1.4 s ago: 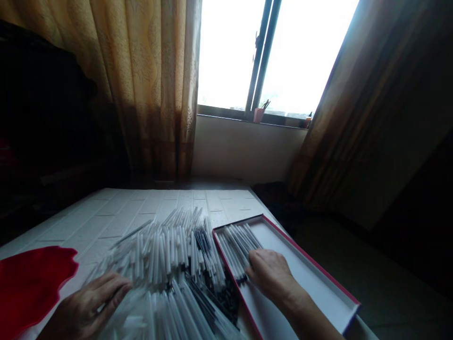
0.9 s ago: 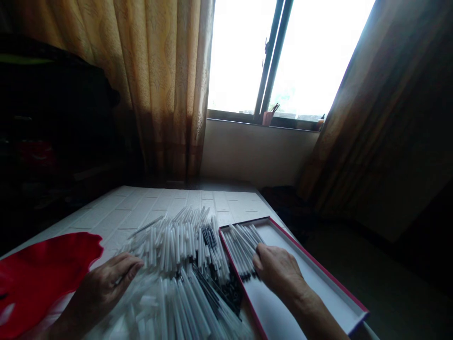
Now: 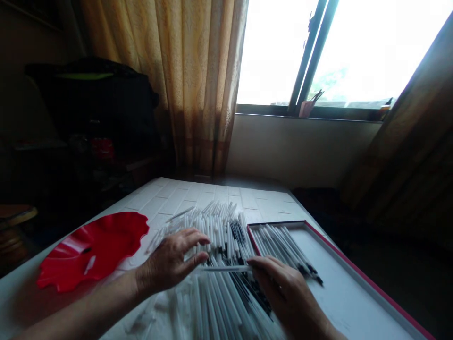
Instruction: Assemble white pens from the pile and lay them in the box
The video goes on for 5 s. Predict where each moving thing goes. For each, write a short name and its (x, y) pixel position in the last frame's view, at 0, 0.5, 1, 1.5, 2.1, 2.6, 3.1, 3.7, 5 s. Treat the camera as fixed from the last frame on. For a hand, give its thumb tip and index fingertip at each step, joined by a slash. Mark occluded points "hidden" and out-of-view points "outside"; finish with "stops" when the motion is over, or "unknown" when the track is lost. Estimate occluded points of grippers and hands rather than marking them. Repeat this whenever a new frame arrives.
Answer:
translucent white pen: (226, 269) (224, 277) (223, 279) (222, 278) (223, 273) (222, 271) (221, 269) (219, 267) (222, 271)
left hand: (206, 254)/(208, 247) (206, 279)/(210, 278) (204, 277)/(205, 280) (203, 278)/(204, 279) (204, 274)/(204, 271) (202, 271)/(202, 268) (202, 271)/(202, 264) (201, 270)/(201, 265) (199, 270)/(202, 269)
right hand: (255, 270)/(243, 267) (241, 277)/(237, 275) (242, 276)/(238, 288) (243, 286)/(238, 281) (244, 278)/(241, 279) (244, 275)/(242, 278) (245, 272)/(243, 277) (247, 266)/(245, 274) (245, 271)/(242, 277)

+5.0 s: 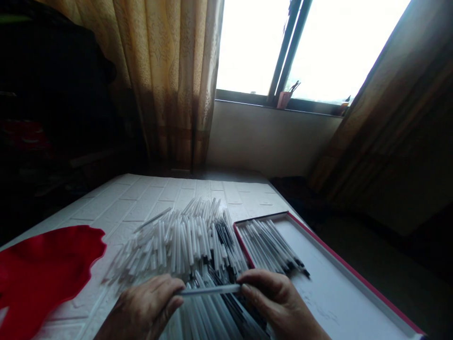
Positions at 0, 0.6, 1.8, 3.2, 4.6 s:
translucent white pen: (210, 290) (210, 289) (178, 252) (244, 290) (249, 300)
left hand: (181, 299)/(185, 291) (182, 300)/(184, 295) (157, 265)/(157, 254) (162, 280)/(139, 314) (173, 289)/(185, 284)
right hand: (239, 285)/(234, 289) (246, 293)/(236, 286) (292, 337)/outside (260, 296)/(254, 297) (291, 259)/(283, 259)

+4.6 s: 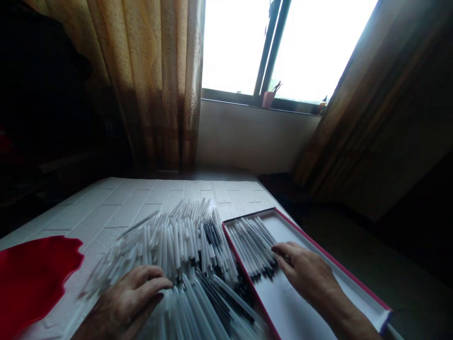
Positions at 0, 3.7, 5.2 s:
right hand: (276, 253)/(269, 254) (232, 275)/(230, 278) (241, 274)/(234, 278)

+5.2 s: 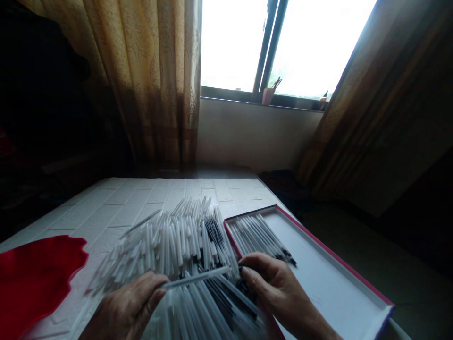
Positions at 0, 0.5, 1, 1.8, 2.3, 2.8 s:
translucent white pen: (195, 279) (200, 286) (162, 256) (196, 311) (201, 333) (235, 277)
left hand: (162, 297)/(169, 285) (166, 302)/(173, 291) (134, 268)/(135, 254) unknown
right hand: (241, 270)/(235, 274) (238, 279)/(231, 284) (264, 305)/(263, 316) (219, 331)/(213, 315) (225, 325)/outside (249, 288)/(252, 301)

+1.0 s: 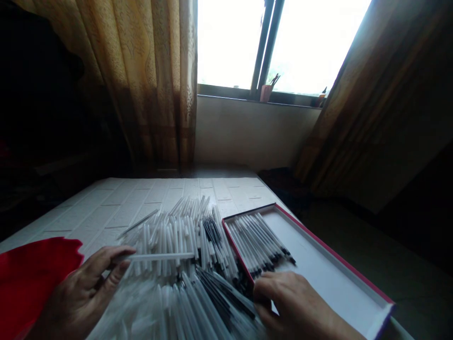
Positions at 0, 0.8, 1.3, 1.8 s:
translucent white pen: (159, 257) (194, 312) (199, 334) (233, 277)
right hand: (263, 304)/(261, 315) (217, 331)/(212, 315) (222, 325)/outside (248, 287)/(251, 300)

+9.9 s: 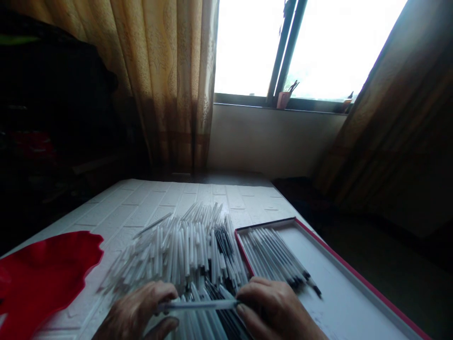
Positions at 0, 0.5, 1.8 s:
translucent white pen: (201, 305) (199, 303) (192, 291)
left hand: (173, 320)/(176, 300) (173, 315)/(176, 293) (162, 298)/(164, 304)
right hand: (242, 307)/(234, 313) (242, 303)/(235, 312) (243, 312)/(247, 325)

